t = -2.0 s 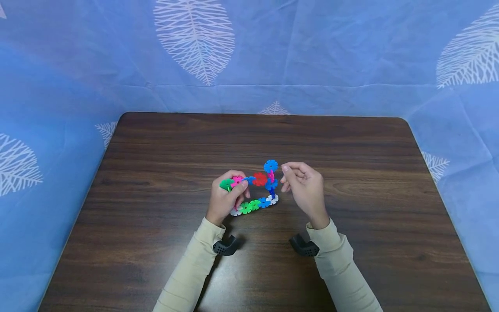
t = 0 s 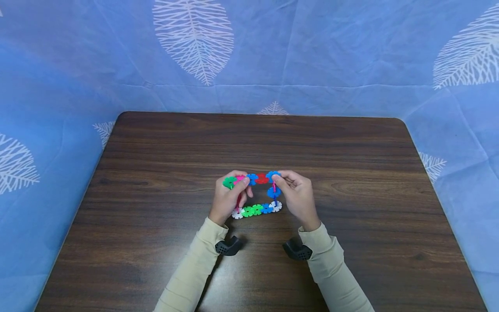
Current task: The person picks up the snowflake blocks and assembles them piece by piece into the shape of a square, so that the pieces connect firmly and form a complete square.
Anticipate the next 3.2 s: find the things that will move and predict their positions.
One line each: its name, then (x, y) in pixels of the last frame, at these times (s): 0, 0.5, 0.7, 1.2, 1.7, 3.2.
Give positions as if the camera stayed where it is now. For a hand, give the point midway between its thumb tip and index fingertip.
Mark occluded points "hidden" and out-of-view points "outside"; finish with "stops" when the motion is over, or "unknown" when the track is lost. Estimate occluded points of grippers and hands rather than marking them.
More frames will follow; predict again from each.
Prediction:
right hand: (279, 177) (279, 177) (278, 177) (280, 176) (284, 177) (288, 185)

